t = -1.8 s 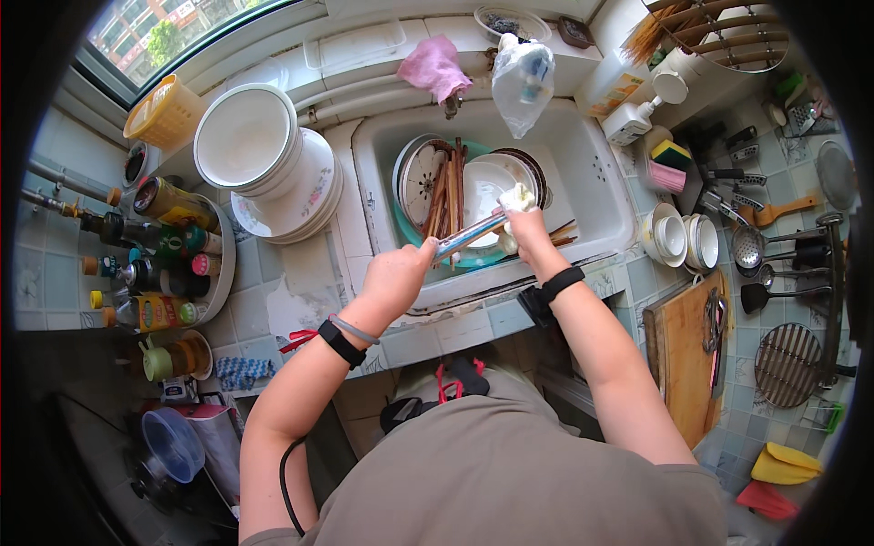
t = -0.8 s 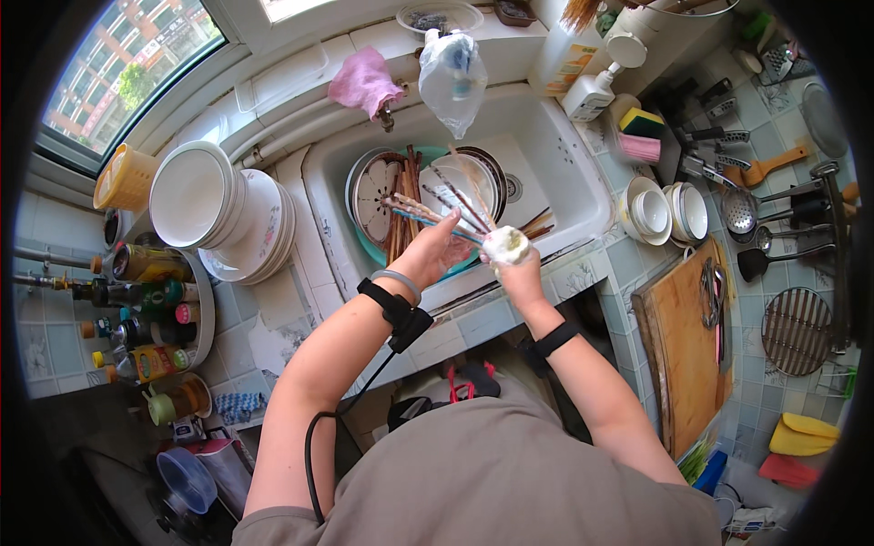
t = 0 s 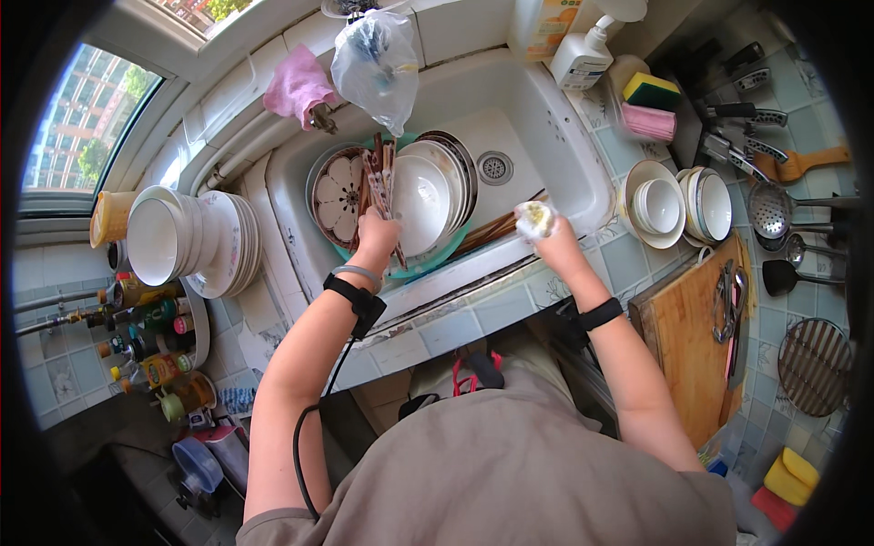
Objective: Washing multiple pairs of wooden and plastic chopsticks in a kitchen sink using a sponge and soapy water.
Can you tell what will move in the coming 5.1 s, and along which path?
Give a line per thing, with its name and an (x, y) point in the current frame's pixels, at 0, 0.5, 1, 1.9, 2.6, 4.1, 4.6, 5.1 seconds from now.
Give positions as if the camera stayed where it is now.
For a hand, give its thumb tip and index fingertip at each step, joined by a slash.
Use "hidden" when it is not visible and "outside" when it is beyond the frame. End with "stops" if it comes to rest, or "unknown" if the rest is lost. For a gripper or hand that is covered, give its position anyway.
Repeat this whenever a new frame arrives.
soapy yellow dishcloth: (535, 220) (584, 212) (603, 233) (594, 224) (592, 216) (414, 240) (411, 232) (402, 216)
bundle of brown wooden and blue chopsticks: (492, 231) (492, 231) (506, 229) (506, 234) (505, 221) (287, 198) (312, 185) (394, 220)
left hand: (395, 222)/(383, 212) (526, 201)/(527, 205) (492, 230)/(487, 233) (499, 242)/(494, 234) (499, 237)/(496, 228) (301, 179)/(302, 173) (342, 206)/(343, 206) (382, 262)/(379, 250)
right hand: (520, 226)/(523, 215) (569, 213)/(565, 200) (591, 234)/(585, 218) (582, 227)/(575, 210) (579, 217)/(574, 203) (409, 205)/(395, 212) (412, 201)/(392, 204) (384, 226)/(388, 214)

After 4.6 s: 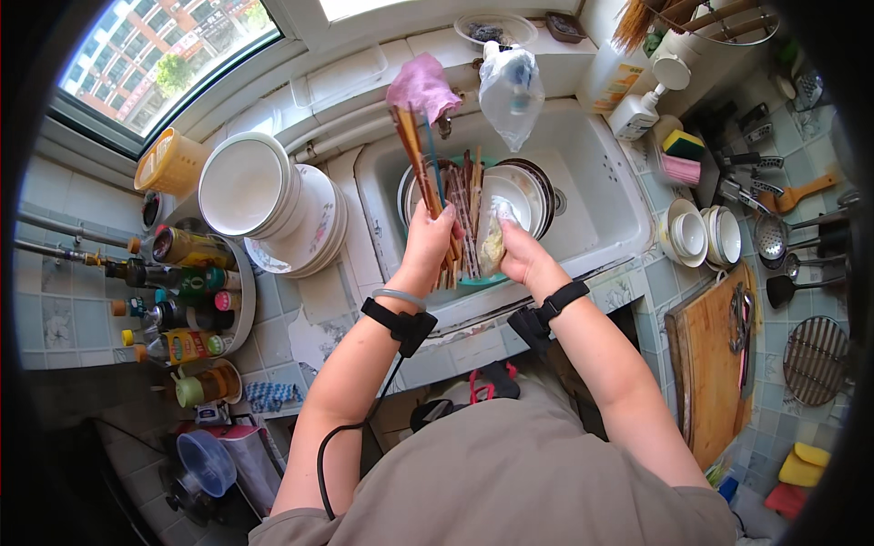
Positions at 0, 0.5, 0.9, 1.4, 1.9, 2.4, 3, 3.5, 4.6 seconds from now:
soapy yellow dishcloth: (494, 240) (484, 226) (512, 187) (530, 194) (496, 206) (495, 202) (518, 190) (524, 189) (514, 184)
bundle of brown wooden and blue chopsticks: (423, 177) (483, 227) (482, 242) (490, 241) (482, 235) (476, 242) (486, 239) (485, 248) (468, 241)
left hand: (449, 202)/(447, 203) (465, 264)/(462, 254) (481, 276)/(485, 263) (473, 270)/(469, 261) (465, 266)/(463, 259) (477, 270)/(472, 254) (482, 279)/(476, 250) (466, 274)/(465, 241) (459, 282)/(457, 252)
right hand: (499, 212)/(479, 214) (467, 233)/(469, 223) (502, 174)/(498, 183) (512, 181)/(509, 188) (488, 206)/(495, 200) (477, 208)/(484, 199) (504, 184)/(500, 185) (515, 176)/(507, 181) (499, 178)/(489, 178)

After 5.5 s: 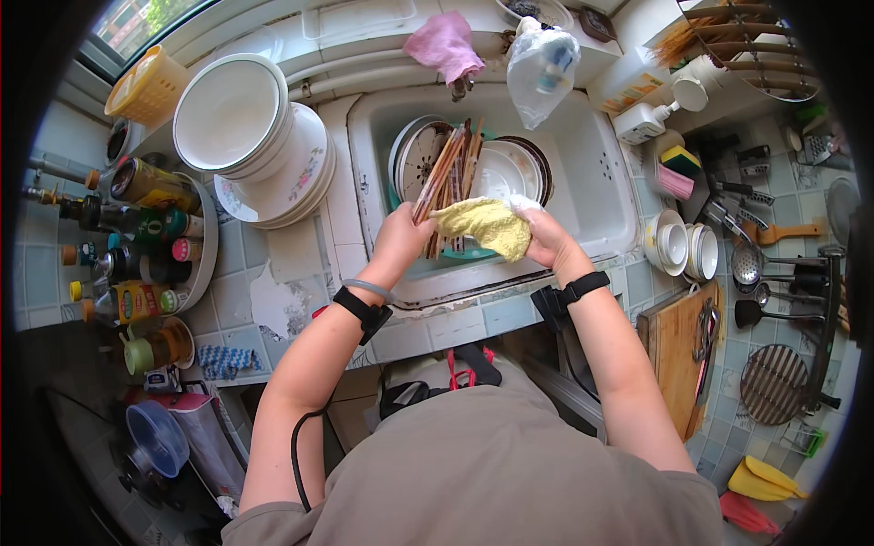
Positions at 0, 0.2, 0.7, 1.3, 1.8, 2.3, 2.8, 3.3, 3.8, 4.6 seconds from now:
soapy yellow dishcloth: (488, 224) (498, 212) (502, 167) (496, 176) (505, 173) (508, 174) (474, 192) (468, 187) (499, 172) (507, 173)
bundle of brown wooden and blue chopsticks: (440, 175) (467, 195) (472, 223) (470, 203) (480, 215) (476, 216) (461, 194) (463, 209) (473, 218) (475, 225)
left hand: (433, 220)/(424, 222) (446, 236)/(434, 232) (461, 258)/(456, 240) (464, 229)/(466, 232) (470, 249)/(472, 240) (466, 251)/(467, 239) (458, 227)/(456, 239) (456, 239)/(450, 236) (461, 253)/(462, 239) (455, 260)/(454, 248)
right hand: (514, 201)/(495, 201) (510, 193)/(488, 189) (505, 158)/(499, 158) (496, 170)/(485, 159) (495, 159)/(495, 155) (500, 164)/(501, 160) (474, 179)/(463, 171) (472, 175)/(464, 168) (498, 163)/(489, 158) (514, 170)/(507, 163)

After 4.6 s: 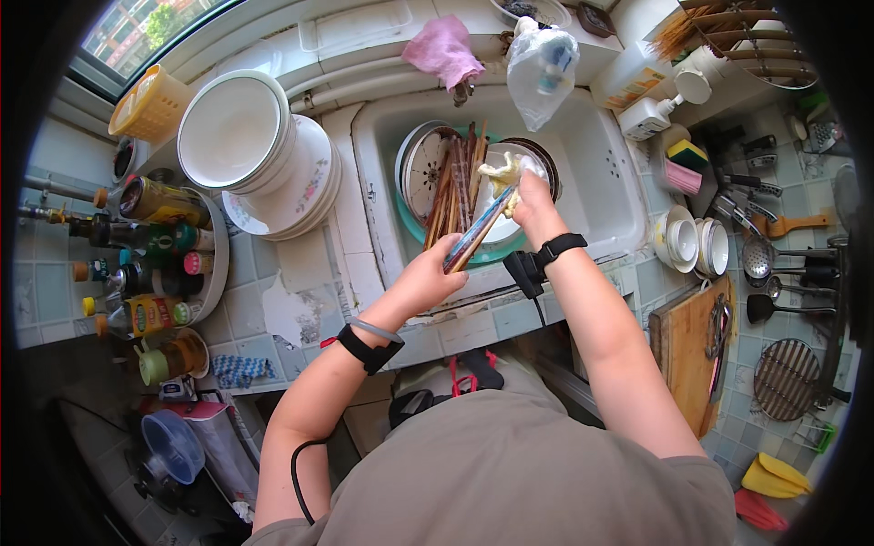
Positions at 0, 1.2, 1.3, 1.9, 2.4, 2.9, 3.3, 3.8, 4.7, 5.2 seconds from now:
soapy yellow dishcloth: (509, 175) (500, 175) (499, 174) (500, 180) (464, 190) (476, 205) (480, 235) (488, 232) (494, 184) (485, 193)
bundle of brown wooden and blue chopsticks: (479, 229) (480, 221) (479, 218) (478, 225) (469, 209) (482, 203) (467, 227) (472, 249) (471, 188) (463, 191)
left hand: (460, 266)/(458, 254) (467, 251)/(466, 259) (466, 249)/(468, 266) (459, 270)/(448, 253) (439, 252)/(446, 219) (461, 256)/(462, 234) (448, 226)/(449, 221) (424, 234)/(422, 234) (470, 237)/(470, 252) (457, 242)/(457, 251)
right hand: (516, 171)/(509, 164) (507, 170)/(496, 163) (507, 168)/(496, 162) (508, 178)/(505, 167) (476, 189)/(468, 176) (473, 197)/(468, 191) (472, 250)/(474, 240) (494, 247)/(487, 242) (477, 187)/(489, 175) (474, 189)/(479, 181)

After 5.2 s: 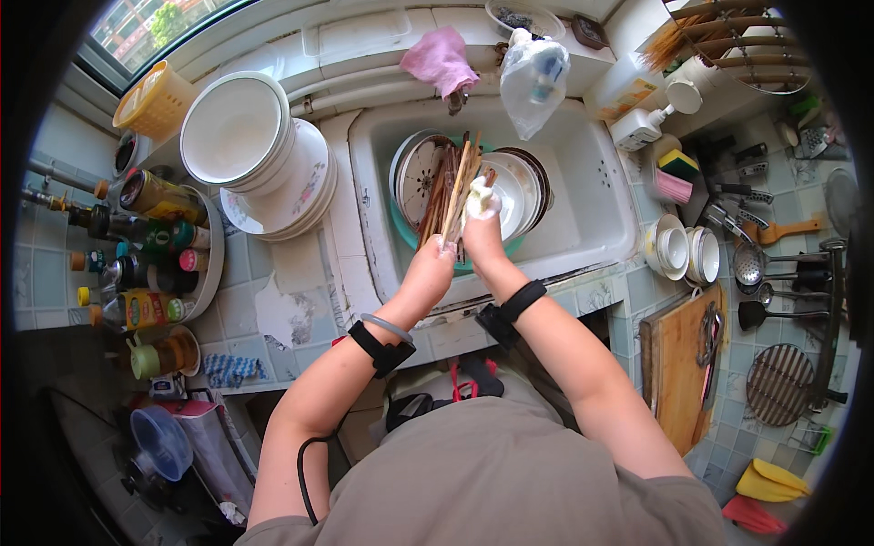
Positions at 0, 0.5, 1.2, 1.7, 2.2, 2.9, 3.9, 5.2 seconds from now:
soapy yellow dishcloth: (481, 201) (473, 213) (478, 195) (511, 182) (502, 181) (510, 179) (512, 186) (478, 191)
left hand: (452, 247)/(451, 256) (450, 243)/(451, 249) (456, 241)/(456, 253) (451, 247)/(453, 263) (462, 251)/(459, 263) (453, 260)/(451, 274) (447, 254)/(449, 266) (451, 244)/(452, 261)
right hand: (469, 196)/(475, 189) (467, 203)/(459, 204) (467, 193)/(476, 187) (505, 178)/(504, 172) (491, 174)/(495, 172) (503, 175)/(501, 173) (510, 174)/(499, 164) (477, 206)/(469, 190)

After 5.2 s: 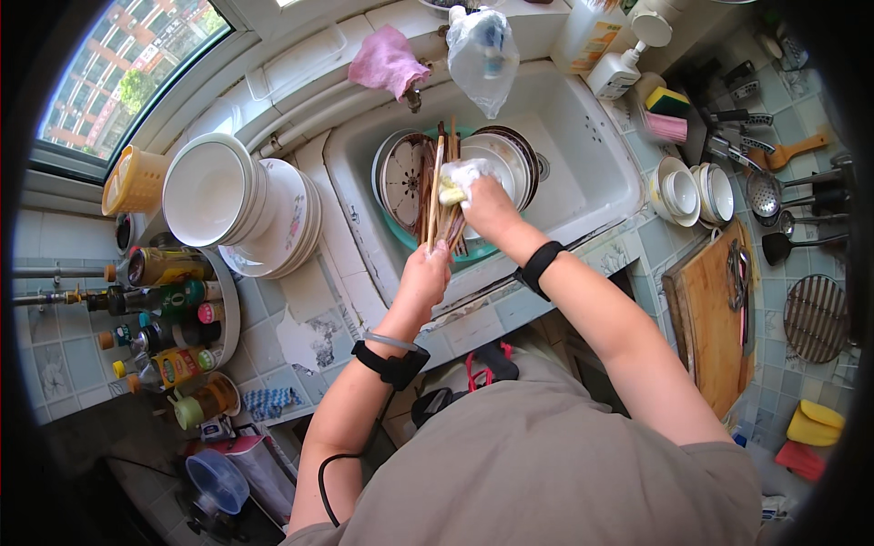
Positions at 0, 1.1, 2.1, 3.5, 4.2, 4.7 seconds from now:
soapy yellow dishcloth: (459, 182) (515, 164) (487, 174) (491, 183) (483, 172) (494, 173)
bundle of brown wooden and blue chopsticks: (445, 206) (467, 205) (457, 204) (452, 202) (467, 222) (470, 213)
left hand: (443, 242)/(449, 259) (450, 257)/(454, 271) (451, 238)/(456, 262) (448, 250)/(449, 266) (458, 262)/(451, 263) (448, 257)/(443, 254)
right hand: (462, 196)/(451, 183) (506, 147)/(491, 146) (470, 169)/(466, 171) (492, 162)/(474, 168) (477, 159)/(471, 172) (481, 168)/(482, 169)

